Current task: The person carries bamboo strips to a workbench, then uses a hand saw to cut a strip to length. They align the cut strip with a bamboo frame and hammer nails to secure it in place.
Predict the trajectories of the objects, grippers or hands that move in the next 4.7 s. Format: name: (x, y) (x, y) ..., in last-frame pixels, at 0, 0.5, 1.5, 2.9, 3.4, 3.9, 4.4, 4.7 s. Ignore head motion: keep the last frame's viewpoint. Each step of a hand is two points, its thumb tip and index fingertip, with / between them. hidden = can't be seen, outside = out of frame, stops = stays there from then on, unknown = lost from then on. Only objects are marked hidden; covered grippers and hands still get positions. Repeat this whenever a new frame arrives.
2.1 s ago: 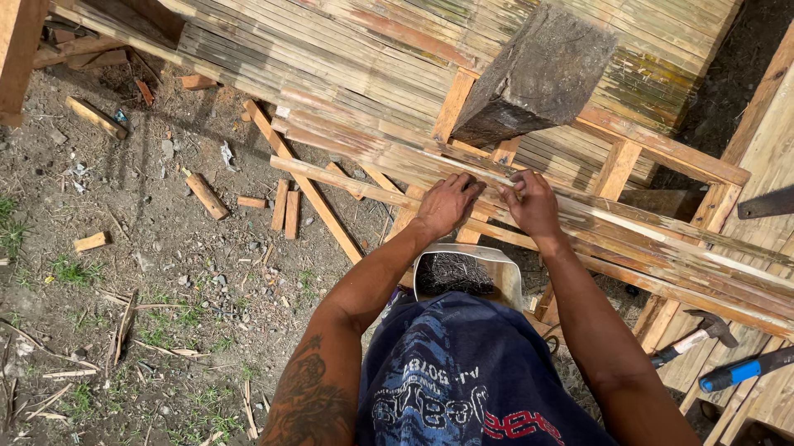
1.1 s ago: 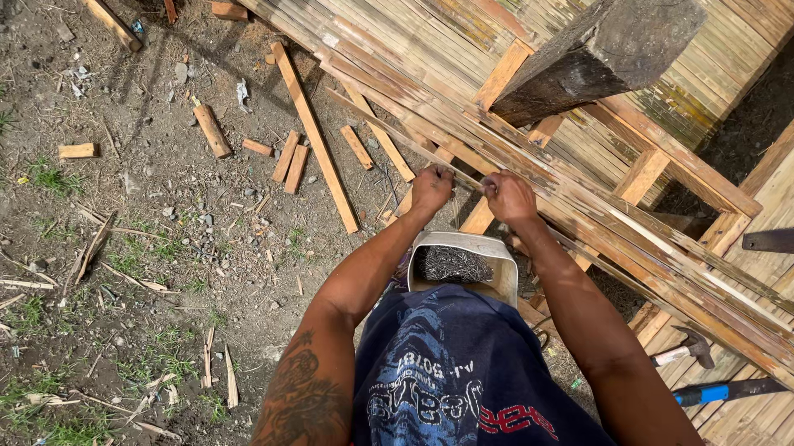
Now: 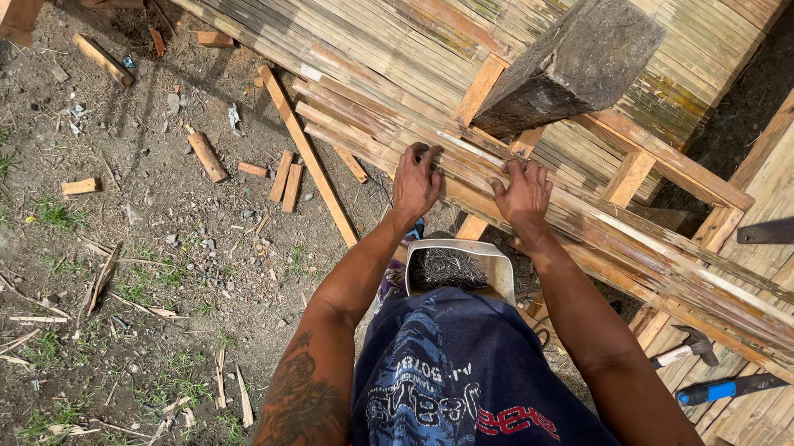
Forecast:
bundle of bamboo strips: (552, 217) (554, 223) (578, 246) (536, 221) (532, 219) (533, 218) (539, 222) (536, 227)
left hand: (436, 174)/(439, 149) (470, 174)/(472, 159) (487, 181)/(510, 176) (467, 216)/(474, 177) (458, 233)/(474, 200) (452, 230)/(471, 214) (448, 234)/(473, 214) (445, 226)/(473, 210)
right hand: (493, 179)/(506, 173) (508, 181)/(518, 180) (549, 219)/(565, 209) (499, 190)/(513, 183) (490, 196)/(507, 188) (487, 201)/(502, 199) (492, 201)/(505, 201) (477, 206)/(479, 202)

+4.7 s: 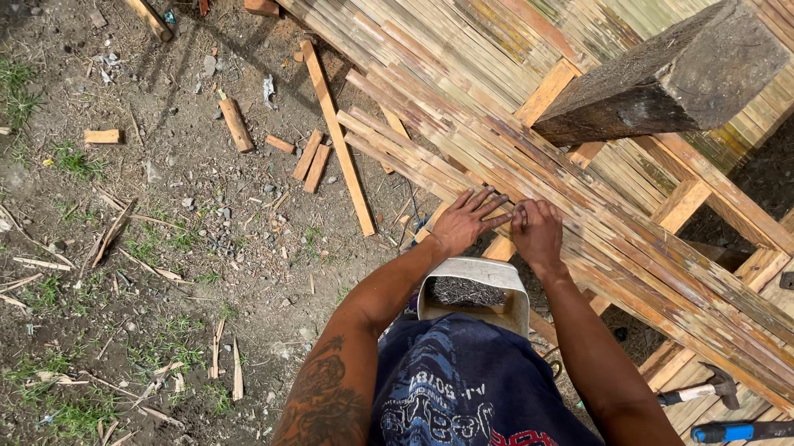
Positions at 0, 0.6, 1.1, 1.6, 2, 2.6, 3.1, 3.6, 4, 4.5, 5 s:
hand saw: (788, 281) (788, 281) (788, 281) (788, 281) (788, 281) (788, 281) (788, 281) (788, 281) (788, 281) outside outside
long orange-tan bamboo strip: hidden hidden hidden hidden (643, 231) outside outside (769, 316) (682, 280) (745, 286) (745, 286)
bundle of bamboo strips: (571, 242) (572, 238) (573, 235) (579, 237) (631, 262) (631, 262) (661, 278) (665, 286) (644, 276) (633, 277) (598, 260)
left hand: (482, 227)/(514, 215) (492, 223)/(506, 210) (497, 232)/(508, 218) (501, 231)/(517, 215) (543, 202)/(564, 169) (694, 254)/(758, 258) (623, 306)/(646, 295) (661, 286)/(702, 280) (587, 243)/(615, 235) (643, 274)/(666, 266) (662, 272)/(672, 264)
right hand: (518, 212)/(521, 208) (545, 202)/(549, 193) (516, 218)/(520, 218) (530, 244)/(539, 232) (613, 247)/(638, 233) (735, 324)/(747, 332) (735, 301)/(766, 296) (644, 275)/(673, 251) (655, 294)/(688, 284) (749, 252)/(741, 265) (745, 236)/(735, 248)

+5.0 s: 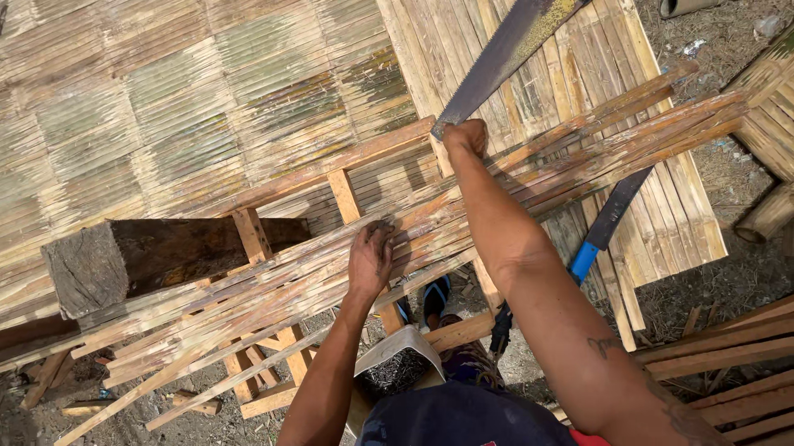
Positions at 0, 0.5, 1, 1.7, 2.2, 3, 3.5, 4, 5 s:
hand saw: (511, 47) (447, 123) (353, 184) (305, 232) (76, 368) outside outside (78, 245) (153, 219)
long orange-tan bamboo strip: (347, 248) (347, 248) (347, 248) (329, 259) outside (146, 236) (174, 220) (190, 217) (191, 225)
left hand: (390, 243)/(391, 229) (420, 200)/(410, 177) (335, 187)/(355, 182) (333, 264)/(341, 239) (42, 319)/(0, 304) (216, 209)/(224, 196) (223, 214)/(232, 200) (242, 204)/(248, 192) (242, 208)/(246, 202)
right hand: (444, 123)/(457, 130) (385, 197)/(385, 192) (474, 201)/(485, 184) (367, 265)/(385, 257) (220, 339)/(255, 349) (2, 393)/(38, 385) (39, 347)/(71, 355) (216, 325)/(231, 346) (256, 300)/(266, 316)

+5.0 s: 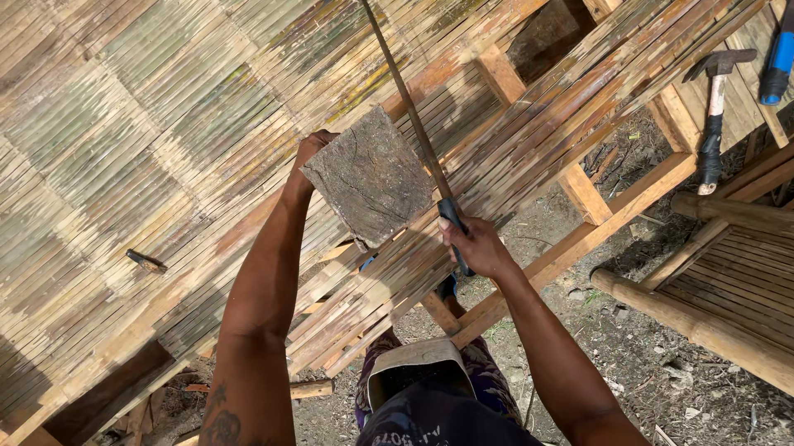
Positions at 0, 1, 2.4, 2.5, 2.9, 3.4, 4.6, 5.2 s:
hand saw: (411, 109) (411, 172) (438, 185) (448, 176) (353, 197) (376, 209) (365, 196) (413, 247)
long orange-tan bamboo strip: (298, 183) (273, 206) (275, 191) (282, 193) (285, 192) (278, 192) (244, 175) (288, 317)
left hand: (344, 149)/(344, 142) (315, 174)/(312, 163) (313, 184)/(310, 170) (323, 181)/(324, 161) (323, 179)/(334, 155) (323, 182)/(336, 152) (263, 150)/(274, 112) (354, 205)/(335, 186)
right hand: (444, 224)/(448, 244) (461, 246)/(467, 244) (490, 259)/(487, 240) (517, 314)/(519, 305) (439, 326)/(447, 322) (447, 322)/(450, 319) (452, 362)/(464, 353) (520, 343)/(551, 312)

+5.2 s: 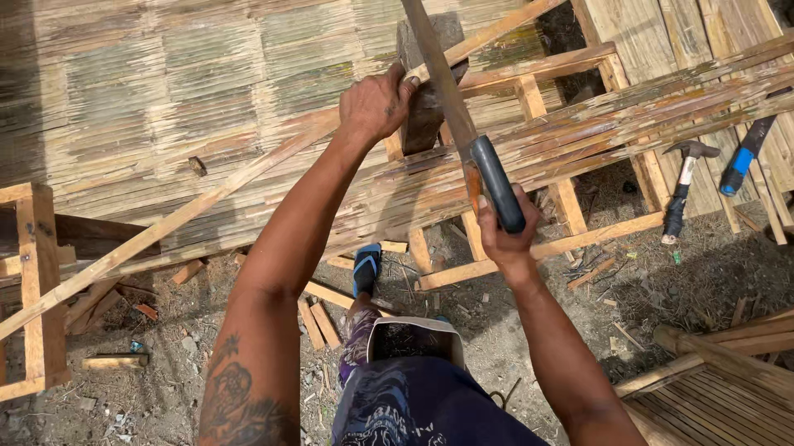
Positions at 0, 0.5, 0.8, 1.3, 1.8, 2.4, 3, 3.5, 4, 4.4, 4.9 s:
hand saw: (444, 87) (446, 113) (437, 87) (444, 104) (428, 64) (445, 107) (408, 44) (444, 69) (442, 83) (455, 117) (456, 111)
long orange-tan bamboo strip: (335, 121) (330, 110) (324, 109) (327, 112) (325, 106) (332, 105) (325, 105) (339, 105) (325, 107) stops
left hand: (410, 82)/(400, 78) (415, 75)/(393, 72) (416, 80)/(392, 75) (409, 73)/(384, 72) (414, 66)/(388, 76) (410, 62)/(390, 91) (404, 61)/(386, 96) (390, 77)/(376, 86) (410, 68)/(393, 81) (414, 61)/(388, 80) (415, 64)/(385, 93)
right hand: (489, 209)/(519, 193) (491, 225)/(498, 220) (485, 209)/(484, 205) (497, 228)/(497, 219) (492, 210)/(492, 212) (501, 235)/(501, 223) (454, 163)/(453, 160) (499, 201)/(502, 202) (494, 219)/(496, 218) (517, 265)/(519, 258) (515, 237)/(510, 228)

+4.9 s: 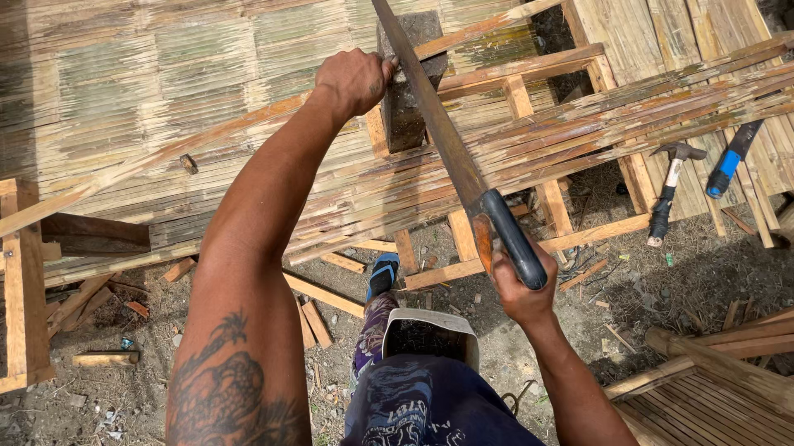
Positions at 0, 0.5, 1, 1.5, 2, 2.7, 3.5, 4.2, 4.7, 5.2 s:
hand saw: (432, 109) (421, 81) (412, 58) (424, 85) (717, 145) (750, 85) (680, 79) stops
claw hammer: (669, 186) (669, 186) (669, 186) (669, 186) (669, 186) (669, 186) (669, 186) (663, 194) (717, 238) (732, 241)
blue-handled machete: (734, 154) (734, 154) (734, 154) (734, 154) (734, 154) (734, 154) (738, 151) (683, 115) (665, 156) (673, 179)
long orange-tan bamboo strip: (308, 99) (308, 106) (318, 99) (328, 112) (463, 175) (506, 148) (650, 146) (616, 185) (606, 203) (634, 237)
left hand: (395, 62)/(368, 91) (393, 53)/(365, 88) (400, 47)/(376, 83) (403, 59)/(384, 93) (458, 192)/(448, 161) (537, 136)/(529, 110) (682, 147)/(691, 123) (642, 177)/(623, 165) (613, 205)/(603, 184) (618, 212)/(609, 193)
right hand: (491, 237)/(486, 227) (485, 214)/(484, 216) (474, 183)/(476, 184) (478, 203)/(480, 200) (657, 262)/(663, 257) (690, 155)/(709, 150) (701, 179)/(720, 179) (663, 191)/(679, 185) (700, 231)/(713, 232) (711, 232)/(726, 223)

